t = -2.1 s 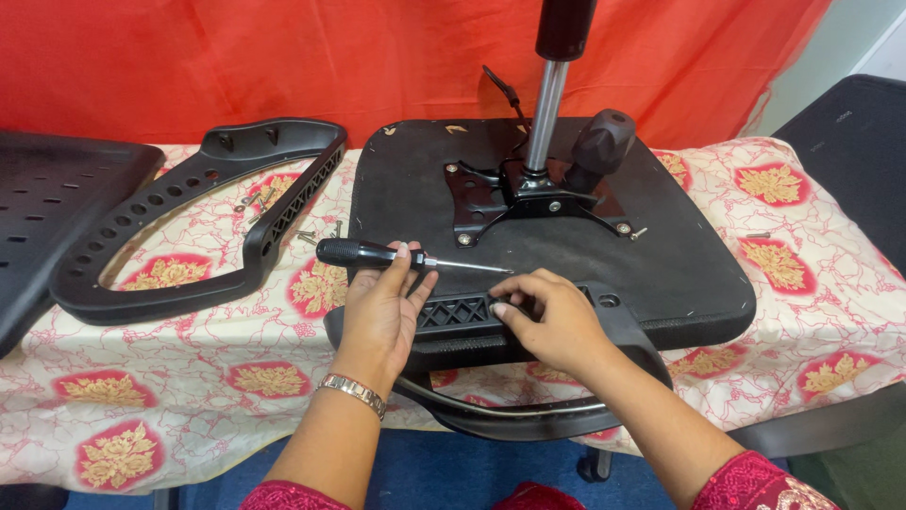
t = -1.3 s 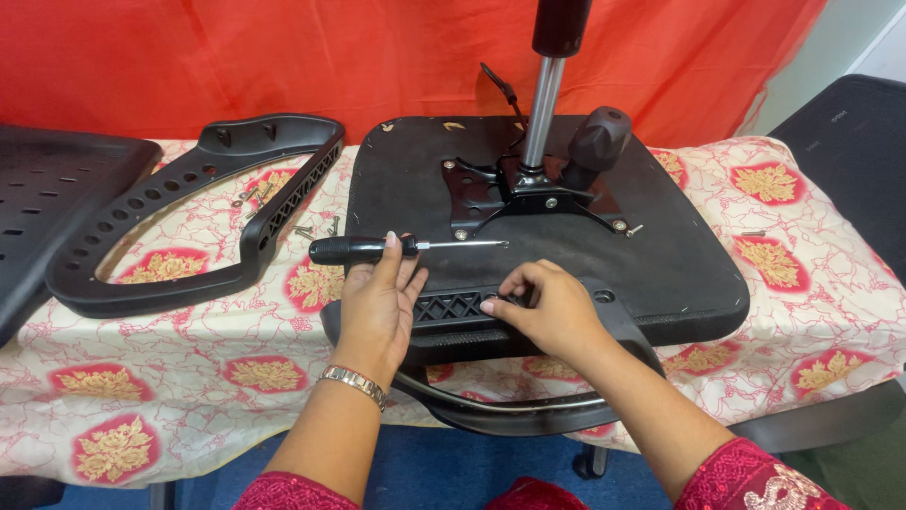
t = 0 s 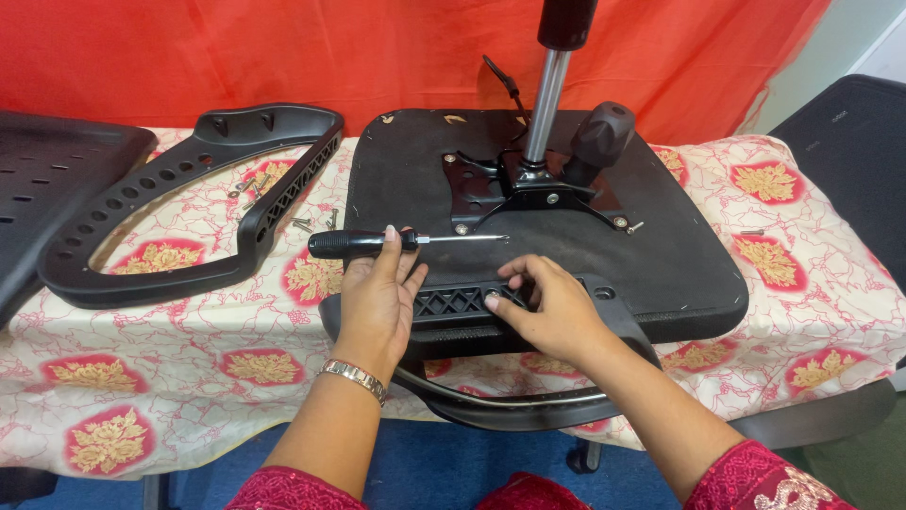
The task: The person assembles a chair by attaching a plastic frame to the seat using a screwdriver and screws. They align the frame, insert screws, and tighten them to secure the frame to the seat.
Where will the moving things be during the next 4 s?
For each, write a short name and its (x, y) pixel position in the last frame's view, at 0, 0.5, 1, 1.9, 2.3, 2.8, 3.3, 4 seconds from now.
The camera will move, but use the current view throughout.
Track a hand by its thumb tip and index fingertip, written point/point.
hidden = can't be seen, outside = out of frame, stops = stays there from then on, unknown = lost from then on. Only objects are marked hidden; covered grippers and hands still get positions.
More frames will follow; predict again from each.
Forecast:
right hand: (494, 307)/(507, 280) (490, 308)/(513, 290) (492, 302)/(498, 290) (495, 308)/(510, 285) (490, 301)/(514, 284) (486, 304)/(518, 296) (487, 298)/(508, 284) (492, 308)/(488, 286)

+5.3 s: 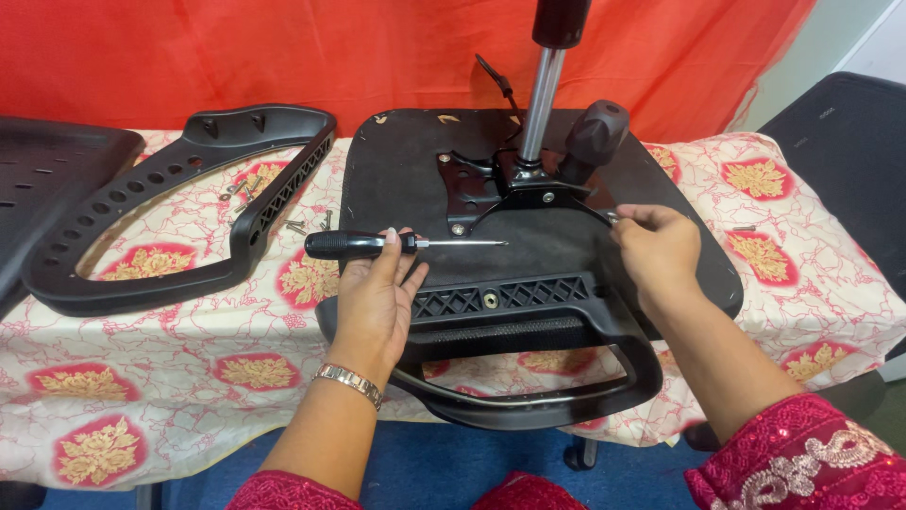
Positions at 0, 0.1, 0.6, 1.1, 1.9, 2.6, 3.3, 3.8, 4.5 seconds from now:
black-handled screwdriver: (396, 244) (397, 244) (401, 246) (408, 245) (531, 237) (451, 229) (416, 224) (410, 220) (394, 216)
left hand: (392, 236)/(397, 232) (393, 236)/(395, 235) (395, 237)/(403, 240) (423, 236)/(419, 247) (414, 329)/(388, 268) (414, 344)/(394, 294) stops
right hand: (619, 224)/(617, 213) (633, 232)/(634, 220) (598, 238)/(604, 219) (489, 270)/(489, 246) (529, 230)/(520, 229) (430, 237)/(437, 226) (390, 245)/(415, 226) (388, 241)/(402, 208) (371, 236)/(382, 189)

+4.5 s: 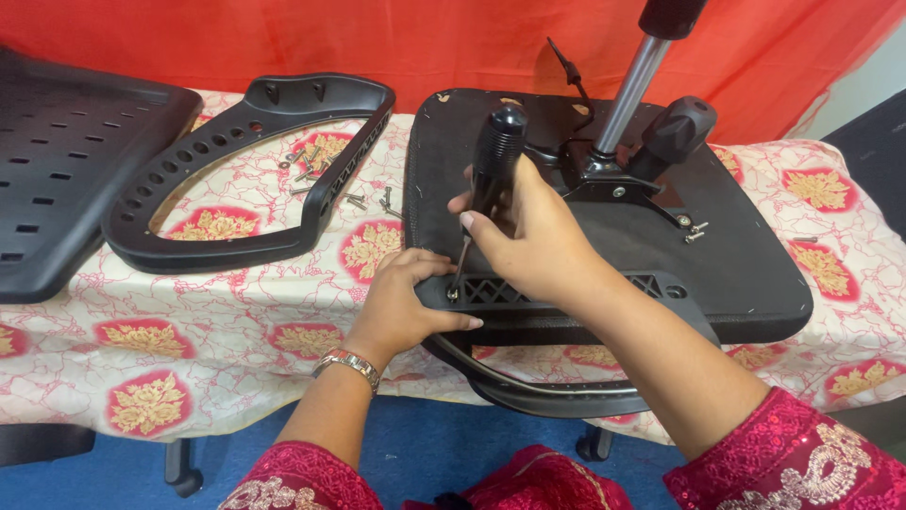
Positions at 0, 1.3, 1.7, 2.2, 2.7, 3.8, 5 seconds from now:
right hand: (460, 217)/(472, 169) (461, 231)/(477, 198) (456, 232)/(478, 193) (468, 227)/(476, 179) (462, 225)/(472, 187) (462, 228)/(468, 190) (458, 231)/(463, 200)

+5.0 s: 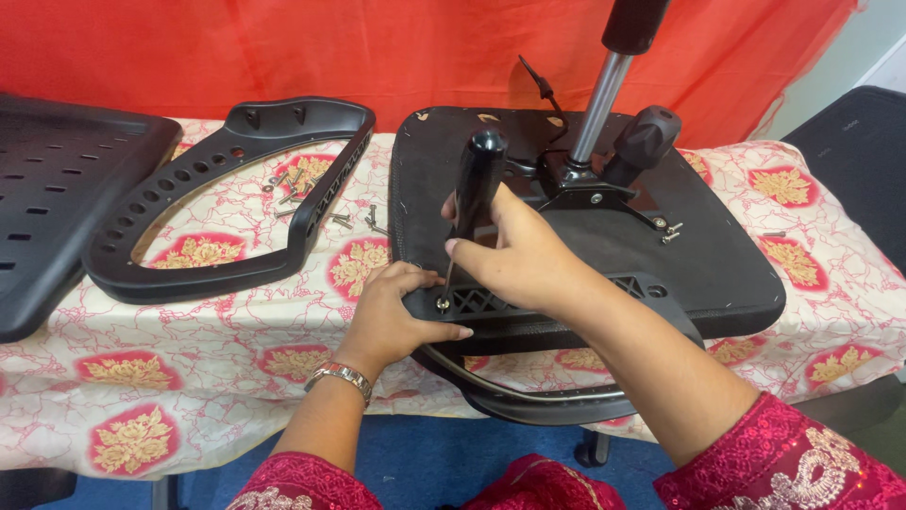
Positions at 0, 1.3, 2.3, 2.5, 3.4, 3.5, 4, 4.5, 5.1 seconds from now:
black-handled screwdriver: (467, 213) (452, 217) (464, 223) (466, 221) (470, 224) (470, 213) (474, 218) (521, 194) (491, 229)
right hand: (441, 242)/(445, 213) (438, 253)/(446, 211) (444, 258)/(454, 216) (435, 252)/(445, 217) (442, 259)/(456, 223) (448, 246)/(455, 197) (450, 251)/(450, 213) (504, 211)/(518, 181) (510, 258)/(526, 230)

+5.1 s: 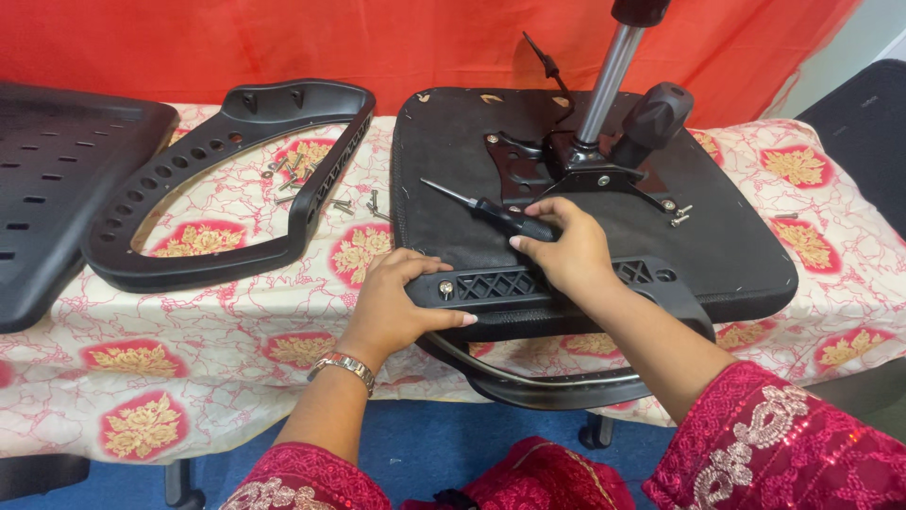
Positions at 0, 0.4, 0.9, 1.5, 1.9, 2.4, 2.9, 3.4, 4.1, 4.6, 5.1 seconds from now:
black-handled screwdriver: (495, 214) (476, 224) stops
right hand: (516, 243)/(531, 214) (472, 260)/(487, 248) (449, 295)/(447, 279) (447, 297)/(448, 279) (450, 300)/(446, 278) (447, 302)/(454, 282) (445, 299)/(446, 275) (446, 297)/(447, 280) (447, 299)/(435, 273) (444, 302)/(454, 271) (443, 297)/(443, 278)

